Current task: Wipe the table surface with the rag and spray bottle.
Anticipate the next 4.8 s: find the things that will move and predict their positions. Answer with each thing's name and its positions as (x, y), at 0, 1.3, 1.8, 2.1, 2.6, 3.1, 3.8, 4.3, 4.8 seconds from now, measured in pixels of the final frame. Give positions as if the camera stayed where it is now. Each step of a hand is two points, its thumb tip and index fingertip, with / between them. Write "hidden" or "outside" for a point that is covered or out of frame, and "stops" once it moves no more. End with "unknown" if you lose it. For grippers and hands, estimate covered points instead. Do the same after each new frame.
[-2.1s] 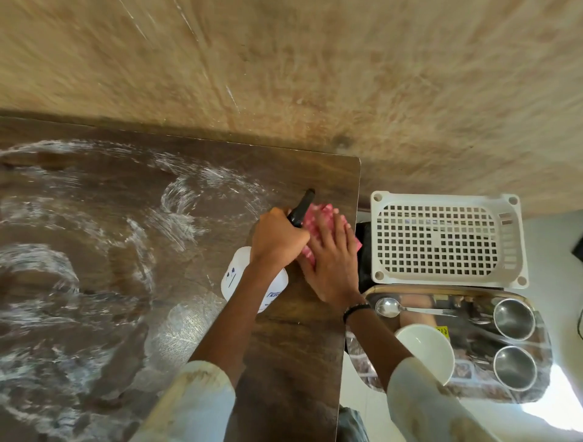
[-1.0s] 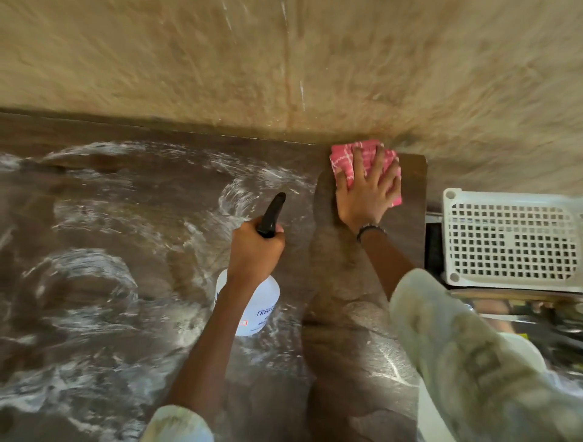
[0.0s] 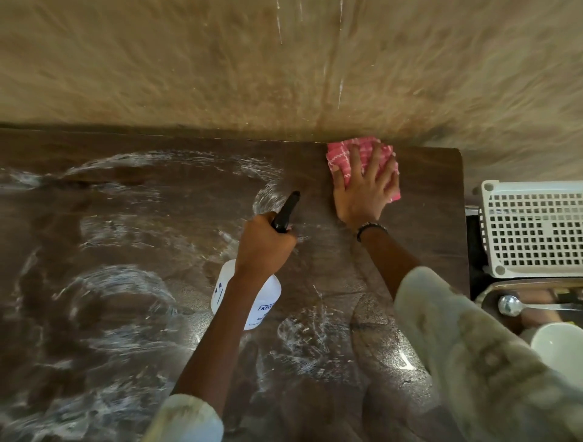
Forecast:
pink checked rag: (363, 170) (361, 187) (360, 190) (305, 224) (337, 211) (355, 253) (348, 258) (335, 332) (296, 342)
white spray bottle with black nozzle: (252, 278) (268, 352) (259, 368) (255, 380) (253, 385) (251, 414) outside outside outside
left hand: (288, 228)/(290, 233) (313, 303)/(310, 317) (297, 318)/(296, 329) (293, 323)/(292, 336) (288, 333)/(288, 338) (294, 366)/(295, 371) (287, 405)/(286, 428) (292, 414)/(289, 432) (301, 431)/(302, 437)
right hand: (336, 169)/(356, 145) (342, 203)/(347, 175) (341, 204)/(347, 176) (286, 246)/(286, 217) (316, 225)/(320, 198) (341, 274)/(339, 243) (330, 278)/(331, 247) (326, 361)/(311, 327) (289, 372)/(272, 341)

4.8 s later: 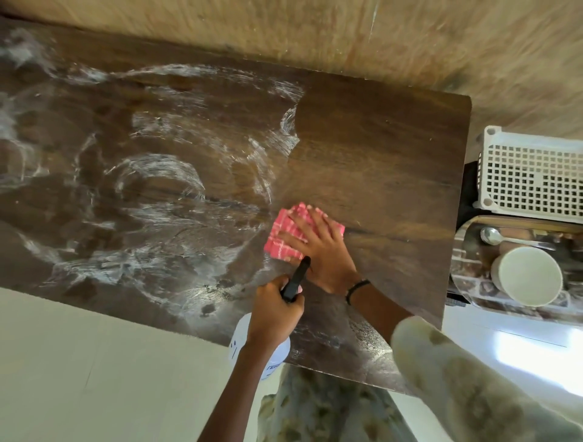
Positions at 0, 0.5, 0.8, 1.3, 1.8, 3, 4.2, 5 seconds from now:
pink checked rag: (302, 234) (356, 228) (355, 227) (333, 231) (338, 285) (345, 301) (292, 337) (277, 326)
white spray bottle with black nozzle: (264, 333) (276, 380) (266, 392) (254, 382) (258, 401) outside (197, 441) (173, 438)
left hand: (296, 292)/(296, 296) (314, 347)/(310, 357) (295, 351)/(296, 361) (276, 329)/(276, 340) (281, 346)/(283, 353) (277, 406)/(274, 420) (227, 380)/(226, 394) (199, 372)/(194, 388)
right hand: (292, 257)/(282, 229) (340, 243)/(339, 217) (341, 244)/(340, 218) (316, 249)/(317, 224) (330, 306)/(319, 279) (326, 320)/(330, 286) (284, 365)/(272, 334) (269, 353)/(255, 323)

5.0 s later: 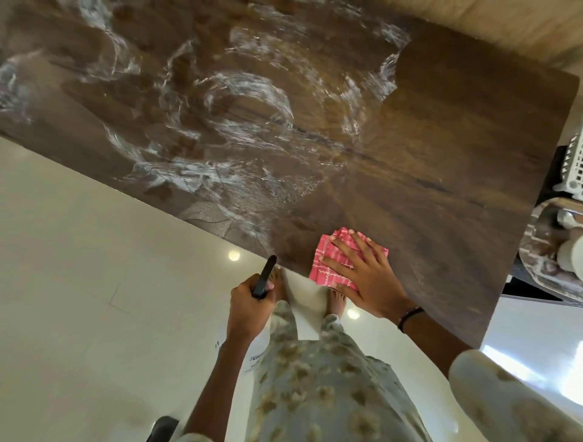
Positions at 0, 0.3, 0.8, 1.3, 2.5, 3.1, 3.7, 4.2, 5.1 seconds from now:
pink checked rag: (346, 260) (277, 233) (286, 224) (324, 235) (309, 218) (288, 208) (347, 185) (353, 175) (363, 115)
white spray bottle with black nozzle: (245, 333) (222, 318) (201, 298) (229, 273) (213, 262) (216, 248) (267, 205) (263, 195) (262, 175)
left hand: (269, 285)/(269, 294) (249, 272)/(246, 281) (232, 257)/(229, 260) (268, 243)/(270, 245) (252, 230)/(251, 235) (254, 217)/(254, 221) (313, 179)/(309, 182) (301, 168)/(301, 169) (301, 137)/(296, 148)
right hand: (334, 282)/(325, 253) (259, 248)/(256, 228) (269, 241)/(268, 217) (308, 252)/(309, 225) (297, 236)/(293, 212) (272, 226)/(267, 202) (328, 196)/(330, 175) (339, 191)/(337, 170) (346, 126)/(347, 107)

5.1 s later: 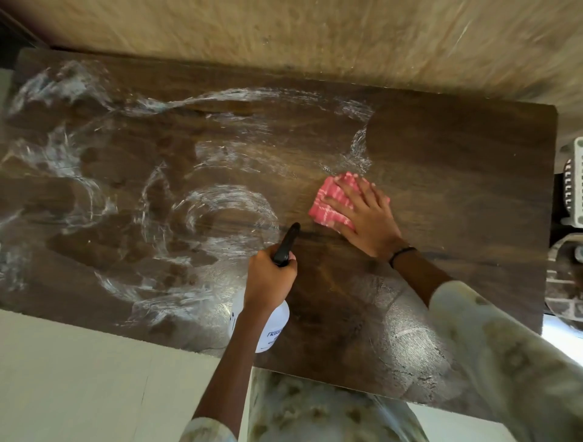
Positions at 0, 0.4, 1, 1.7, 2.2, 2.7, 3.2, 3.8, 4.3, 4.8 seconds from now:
pink checked rag: (346, 203) (324, 240) (360, 217) (345, 135) (349, 139) (363, 150) (370, 145) (311, 104) (311, 94) (297, 124)
white spray bottle with black nozzle: (262, 307) (266, 283) (290, 234) (260, 230) (260, 211) (288, 176) (302, 160) (242, 173) (211, 181) (194, 168)
left hand: (291, 254)/(289, 264) (299, 240)/(296, 247) (333, 206)/(331, 209) (293, 187)/(292, 198) (291, 167)/(290, 178) (329, 142)/(328, 149) (346, 126)/(343, 129) (275, 138)/(274, 142) (242, 141)/(239, 150) (227, 139)/(223, 137)
right hand: (332, 220)/(328, 196) (311, 259)/(300, 238) (341, 235)/(337, 206) (326, 150)/(331, 128) (334, 153)/(337, 132) (351, 169)/(347, 145) (356, 161)/(354, 139) (294, 120)/(296, 102) (292, 105)/(301, 86) (286, 139)/(285, 121)

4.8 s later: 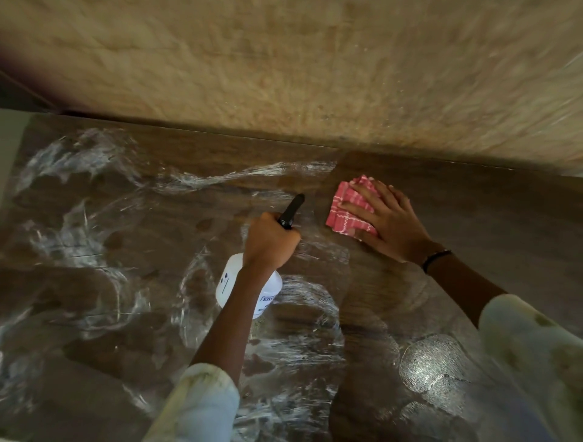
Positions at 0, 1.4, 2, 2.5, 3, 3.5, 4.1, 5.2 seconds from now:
pink checked rag: (363, 208) (254, 183) (351, 210) (333, 211) (331, 251) (305, 288) (272, 217) (288, 286)
white spray bottle with black nozzle: (255, 272) (208, 286) (264, 355) (245, 362) (233, 370) (226, 380) (211, 383) (223, 427)
left hand: (289, 232)/(291, 236) (240, 236)/(238, 244) (305, 318)/(303, 327) (277, 309)/(276, 323) (266, 312)/(263, 325) (260, 321)/(259, 329) (235, 320)/(235, 331) (258, 361)/(256, 373)
right hand: (352, 226)/(344, 201) (243, 207)/(234, 179) (338, 228)/(337, 201) (316, 229)/(316, 203) (319, 274)/(313, 244) (299, 314)/(286, 284) (253, 237)/(254, 208) (279, 312)/(267, 281)

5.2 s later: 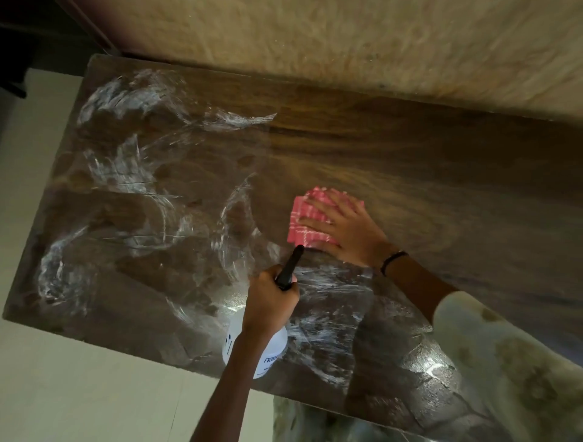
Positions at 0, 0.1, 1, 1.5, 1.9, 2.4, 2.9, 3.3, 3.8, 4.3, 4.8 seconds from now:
pink checked rag: (322, 218) (351, 212) (331, 243) (347, 241) (345, 297) (326, 243) (252, 246) (288, 235) (294, 288) (361, 317) (318, 335)
white spray bottle with black nozzle: (260, 328) (268, 338) (278, 378) (271, 379) (262, 395) (230, 392) (209, 382) (201, 383) (217, 420) outside outside
left hand: (293, 277)/(290, 287) (304, 290)/(301, 301) (308, 325)/(310, 338) (300, 325)/(302, 337) (289, 338)/(292, 347) (257, 334)/(258, 346) (242, 322)/(240, 335) (234, 327)/(232, 338) (257, 365)/(253, 377) (313, 431)/outside (282, 431)/outside
right hand: (313, 241)/(302, 214) (339, 231)/(334, 206) (315, 265)/(310, 239) (331, 260)/(327, 234) (338, 322)/(323, 293) (310, 260)/(309, 234) (240, 270)/(232, 244) (273, 254)/(272, 227) (284, 311)/(275, 281) (347, 339)/(344, 305) (302, 361)/(297, 329)

